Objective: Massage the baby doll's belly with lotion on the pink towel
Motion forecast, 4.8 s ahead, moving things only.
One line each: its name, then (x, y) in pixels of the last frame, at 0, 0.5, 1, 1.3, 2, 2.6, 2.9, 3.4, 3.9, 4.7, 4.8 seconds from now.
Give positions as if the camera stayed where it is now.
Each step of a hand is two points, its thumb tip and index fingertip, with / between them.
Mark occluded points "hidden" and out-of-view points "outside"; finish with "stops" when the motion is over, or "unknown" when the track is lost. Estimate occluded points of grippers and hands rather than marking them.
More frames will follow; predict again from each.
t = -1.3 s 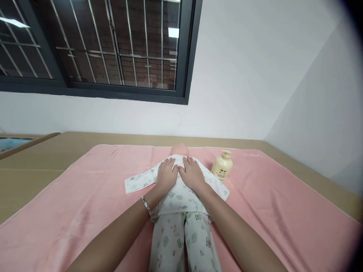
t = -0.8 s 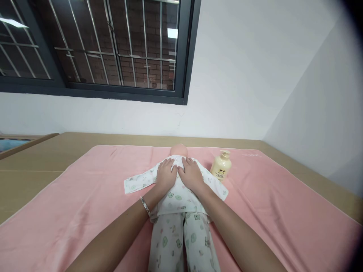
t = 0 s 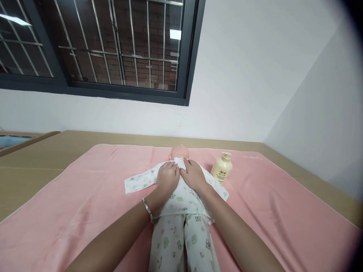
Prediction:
left hand: (177, 167)/(179, 167) (177, 166)/(176, 161) (176, 169)/(178, 164) (175, 167)/(176, 162) stops
right hand: (182, 168)/(184, 158) (183, 173)/(182, 170) (182, 166)/(186, 158) (182, 172)/(182, 168) (184, 166)/(185, 163) (184, 166)/(185, 162) (184, 166)/(185, 162) (185, 166)/(185, 162) (184, 166)/(186, 161) (183, 170)/(183, 169) (184, 172)/(184, 174)

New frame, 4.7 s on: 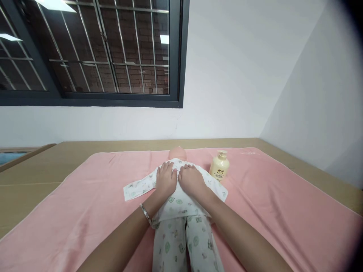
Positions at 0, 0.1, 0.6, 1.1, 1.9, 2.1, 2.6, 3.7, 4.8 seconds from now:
left hand: (174, 169)/(174, 163) (174, 170)/(174, 163) (174, 171)/(176, 171) (174, 170)/(172, 163) (174, 170)/(173, 163) stops
right hand: (181, 172)/(182, 172) (183, 174)/(183, 176) (182, 169)/(181, 161) (181, 172)/(181, 174) (179, 170)/(182, 162) (179, 170)/(182, 162) (179, 170)/(182, 162) (179, 170)/(182, 162) (179, 170)/(179, 171)

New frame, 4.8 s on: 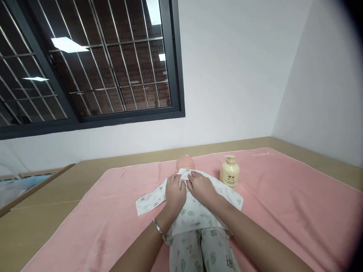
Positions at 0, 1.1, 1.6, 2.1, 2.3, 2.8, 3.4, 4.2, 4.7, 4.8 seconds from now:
right hand: (188, 180)/(188, 180) (188, 180)/(188, 173) (189, 179)/(189, 179) (189, 178)/(189, 172) (189, 178)/(190, 171) (188, 184)/(189, 176) (190, 180)/(191, 170) (191, 177)/(188, 174) (190, 185)/(186, 182) (190, 185)/(187, 184)

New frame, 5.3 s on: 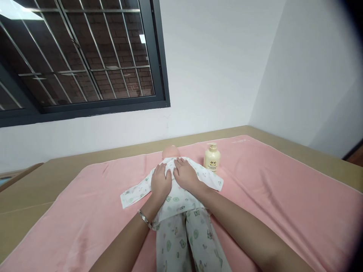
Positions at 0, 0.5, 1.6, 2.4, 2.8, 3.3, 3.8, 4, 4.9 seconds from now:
left hand: (168, 170)/(167, 163) (168, 170)/(167, 164) (167, 170)/(167, 165) (166, 172)/(169, 168) stops
right hand: (175, 168)/(175, 160) (176, 168)/(175, 160) (173, 176)/(171, 172) (173, 169)/(174, 161) stops

